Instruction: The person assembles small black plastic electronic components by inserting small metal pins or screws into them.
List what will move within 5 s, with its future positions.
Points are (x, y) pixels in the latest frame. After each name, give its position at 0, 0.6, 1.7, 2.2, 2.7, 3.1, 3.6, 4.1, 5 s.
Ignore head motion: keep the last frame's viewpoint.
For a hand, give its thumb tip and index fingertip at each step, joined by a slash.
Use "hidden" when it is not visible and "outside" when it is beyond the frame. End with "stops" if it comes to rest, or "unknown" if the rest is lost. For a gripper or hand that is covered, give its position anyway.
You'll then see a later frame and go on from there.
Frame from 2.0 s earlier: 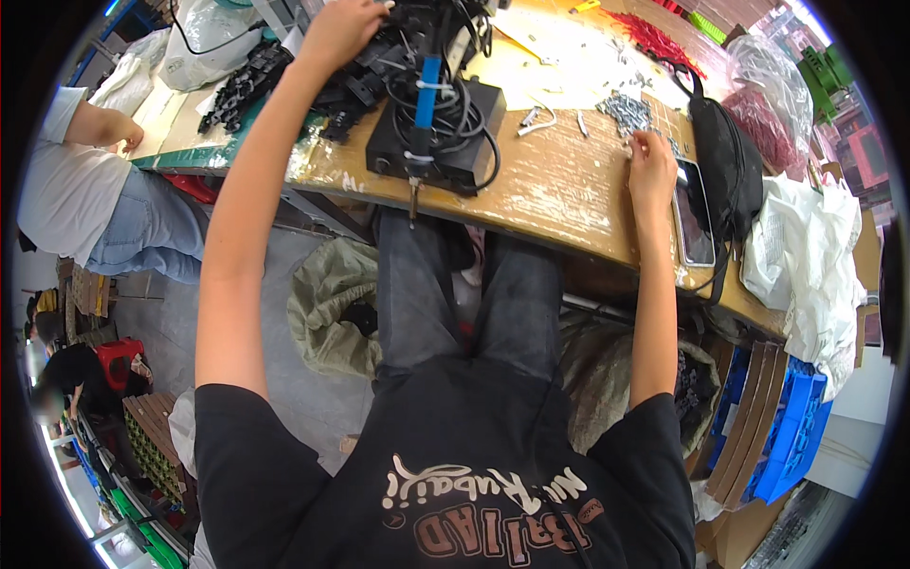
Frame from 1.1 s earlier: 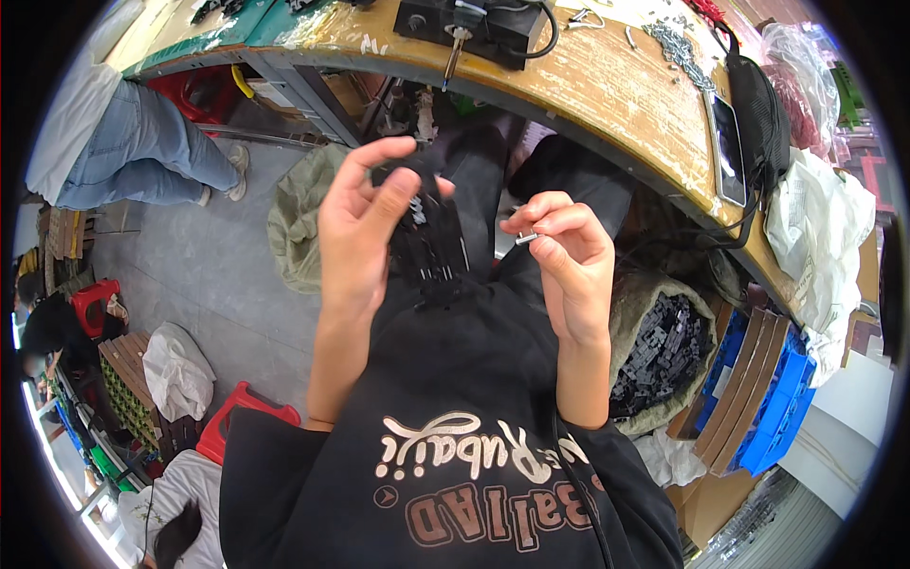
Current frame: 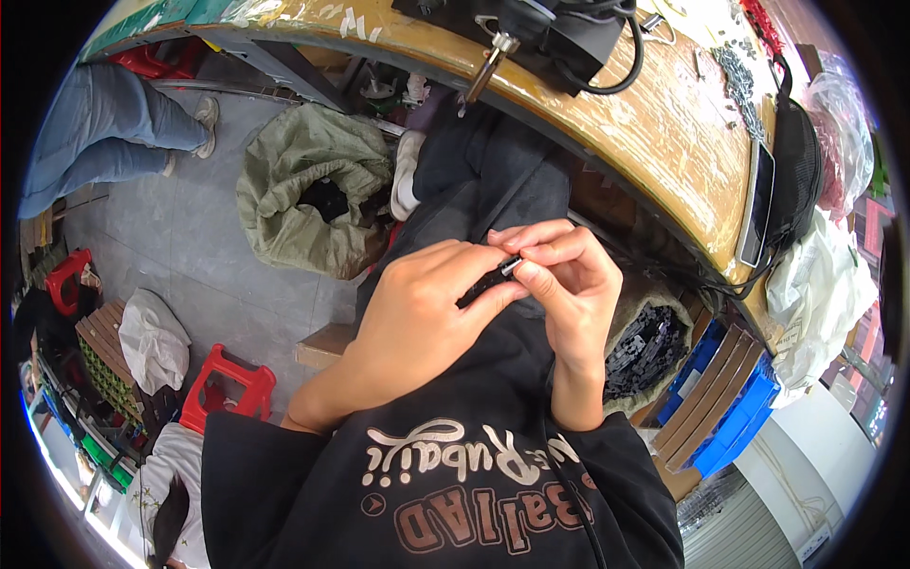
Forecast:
black plastic chassis: (485, 283) (494, 302) (456, 200) (456, 194) (450, 189) (449, 182) (546, 253) (658, 366) hidden
small metal pin: (510, 266) hidden (464, 121) (466, 118) (463, 112) (460, 107) (543, 206) hidden hidden
left hand: (518, 297)/(503, 261) (451, 311)/(495, 292) (480, 184)/(470, 147) (476, 182)/(467, 141) (478, 176)/(468, 139) (478, 169)/(466, 129) (487, 250)/(472, 220) (408, 204)/(403, 202) outside
right hand: (519, 269)/(529, 259) (524, 284)/(513, 269) (453, 238)/(484, 147) (449, 241)/(487, 146) (448, 227)/(484, 139) unknown

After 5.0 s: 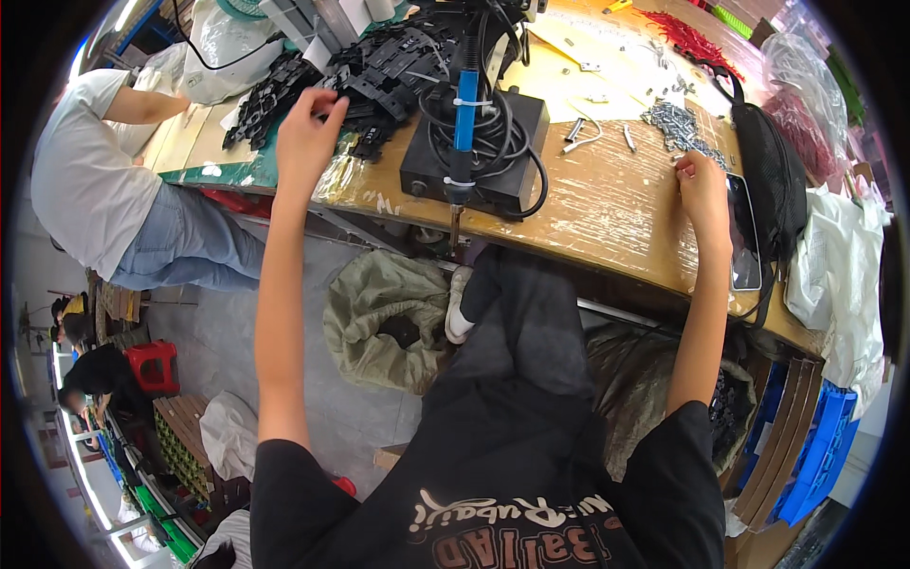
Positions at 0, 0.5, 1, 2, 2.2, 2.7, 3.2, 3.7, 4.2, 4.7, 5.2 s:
black plastic chassis: hidden (346, 28) (456, 296) (512, 337) (514, 343) (507, 351) (509, 354) (489, 381) (480, 325) (465, 302) (466, 301)
small metal pin: hidden hidden (647, 267) (595, 318) (591, 315) (582, 319) (583, 319) (532, 309) (492, 300) (473, 258) (476, 256)
left hand: (347, 102)/(332, 98) (328, 59)/(318, 69) (425, 288)/(394, 243) (478, 363)/(418, 347) (483, 372)/(419, 355) (478, 384)/(422, 365) (485, 386)/(434, 367) (492, 352)/(532, 364) (481, 346)/(492, 310) (471, 303)/(466, 280) (471, 302)/(466, 278)
right hand: (681, 171)/(683, 168) (688, 197)/(689, 187) (649, 274)/(654, 255) (594, 327)/(609, 316) (596, 319)/(605, 313) (579, 326)/(594, 317) (575, 327)/(594, 319) (534, 350)/(557, 335) (498, 331)/(505, 292) (475, 345)/(478, 291) (473, 341)/(478, 288)

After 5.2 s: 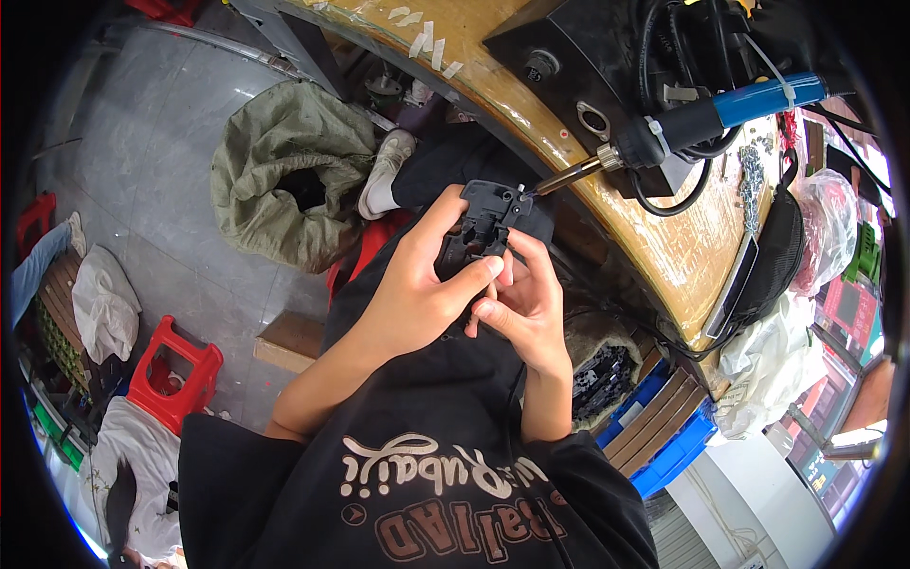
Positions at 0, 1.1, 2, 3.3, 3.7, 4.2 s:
black plastic chassis: (481, 249) (485, 236) (613, 376) hidden hidden hidden
black plastic chassis: hidden hidden hidden outside hidden (441, 305)
left hand: (495, 261)/(497, 217) (502, 252)/(500, 212) outside outside unknown
right hand: (472, 308)/(496, 228) (474, 298)/(499, 217) (604, 381)/(618, 381) (731, 205)/(735, 195) (726, 199)/(735, 186) (729, 197)/(732, 192)

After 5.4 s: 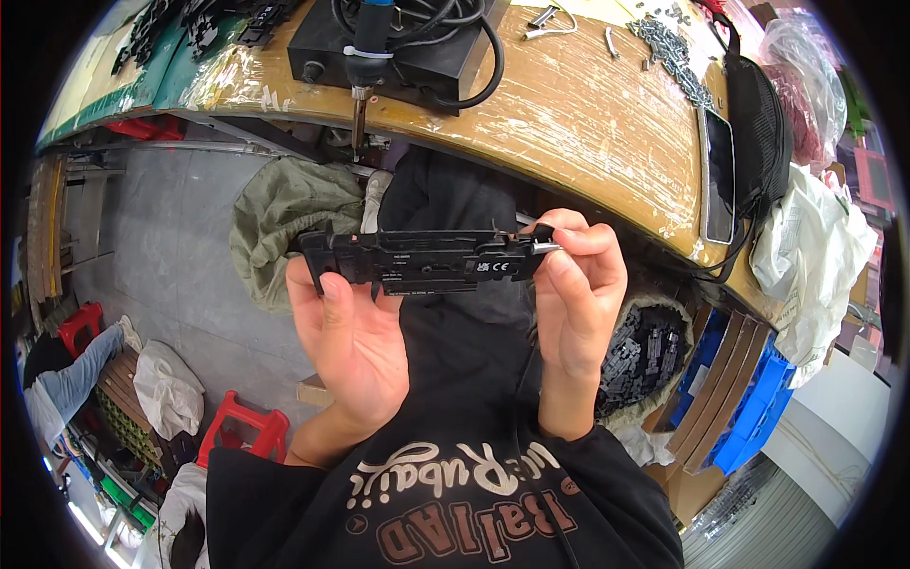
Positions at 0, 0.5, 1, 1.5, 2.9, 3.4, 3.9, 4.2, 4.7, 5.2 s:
black plastic chassis: (424, 262) (409, 269) (396, 273) (394, 275) (393, 394) (392, 269) (387, 244) (393, 240) (394, 232) (389, 232)
small metal pin: (546, 248) (524, 250) (508, 252) (503, 254) hidden (385, 193) (383, 162) (389, 159) (389, 151) (387, 150)
left hand: (323, 280)/(324, 261) (310, 303)/(304, 273) (296, 304)/(283, 277) (294, 302)/(287, 290) (388, 356)/(453, 316) (382, 270)/(380, 230) (373, 242)/(373, 199) (376, 245)/(374, 200) (375, 236)/(373, 193) (372, 233)/(374, 194)
right hand: (541, 264)/(557, 245) (530, 262)/(544, 250) (513, 263)/(526, 258) (502, 267)/(519, 231) (466, 353)/(463, 341) (412, 267)/(417, 216) (401, 283)/(412, 241) (401, 281)/(412, 237) (400, 273)/(409, 232) (398, 273)/(409, 228)

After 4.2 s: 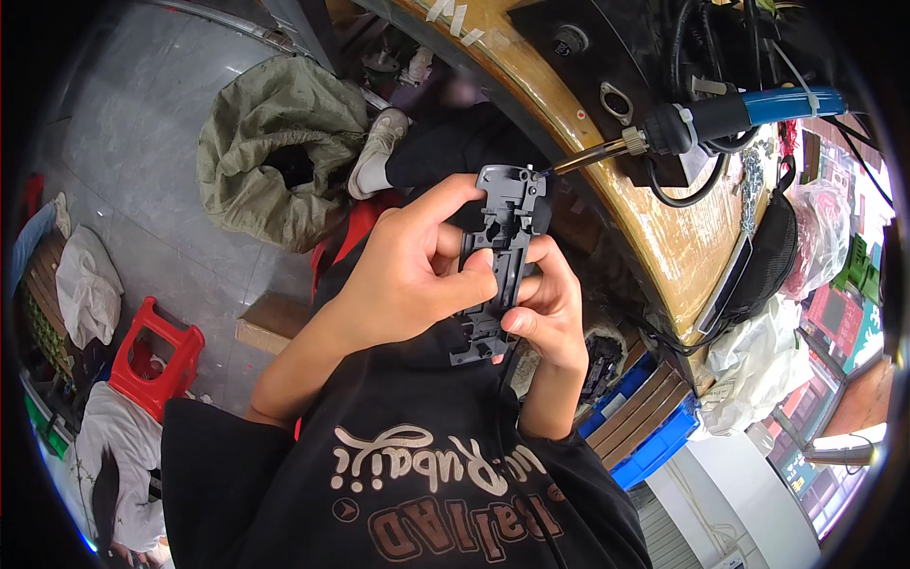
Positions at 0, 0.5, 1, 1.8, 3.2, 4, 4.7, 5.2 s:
black plastic chassis: hidden hidden hidden hidden hidden (543, 163) (587, 378) (568, 363)
small metal pin: hidden hidden hidden hidden hidden hidden (664, 346) (634, 357)
left hand: (483, 265)/(489, 204) (481, 251)/(484, 191) (484, 249)/(486, 194) (480, 255)/(478, 187) unknown
right hand: (500, 315)/(509, 260) (504, 308)/(509, 254) (498, 305)/(509, 249) (496, 309)/(500, 256) (645, 382)/(654, 381) (722, 173)/(723, 177) (667, 347)/(673, 341) (640, 358)/(647, 353)

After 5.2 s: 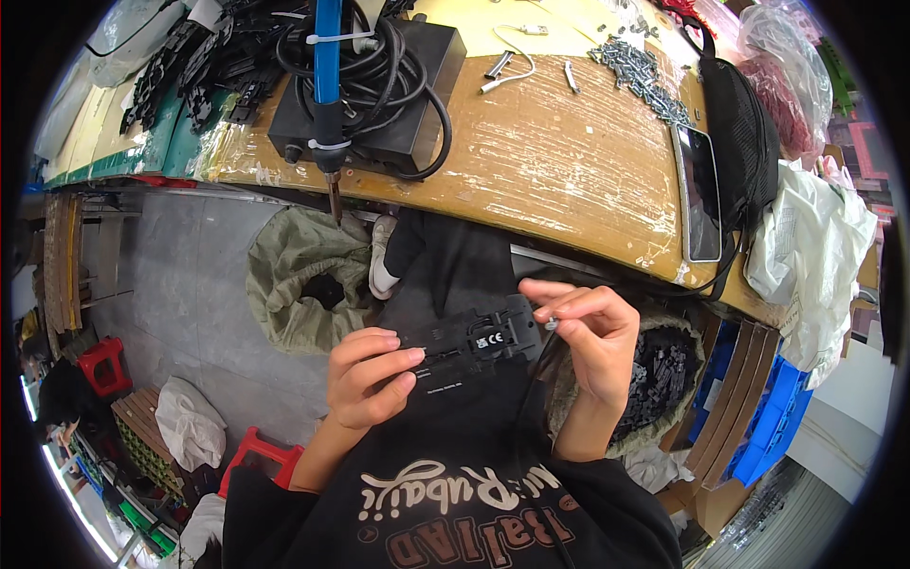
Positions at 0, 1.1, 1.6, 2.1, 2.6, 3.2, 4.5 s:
black plastic chassis: (462, 353) (469, 394) (468, 381) (467, 372) (470, 369) (468, 360) (377, 297)
small metal pin: (550, 324) (544, 382) (526, 357) (514, 349) (512, 349) (504, 331) (364, 226)
left hand: (416, 367)/(412, 376) (432, 340)/(445, 316) (456, 410)/(491, 353) (460, 396)/(489, 345) (460, 387)/(493, 338) (459, 379)/(487, 326) (375, 272)/(371, 252)
right hand: (561, 322)/(565, 314) (554, 380)/(553, 373) (531, 361)/(534, 354) (515, 356)/(528, 345) (514, 353)/(524, 342) (504, 332)/(515, 324) (373, 309)/(382, 262)

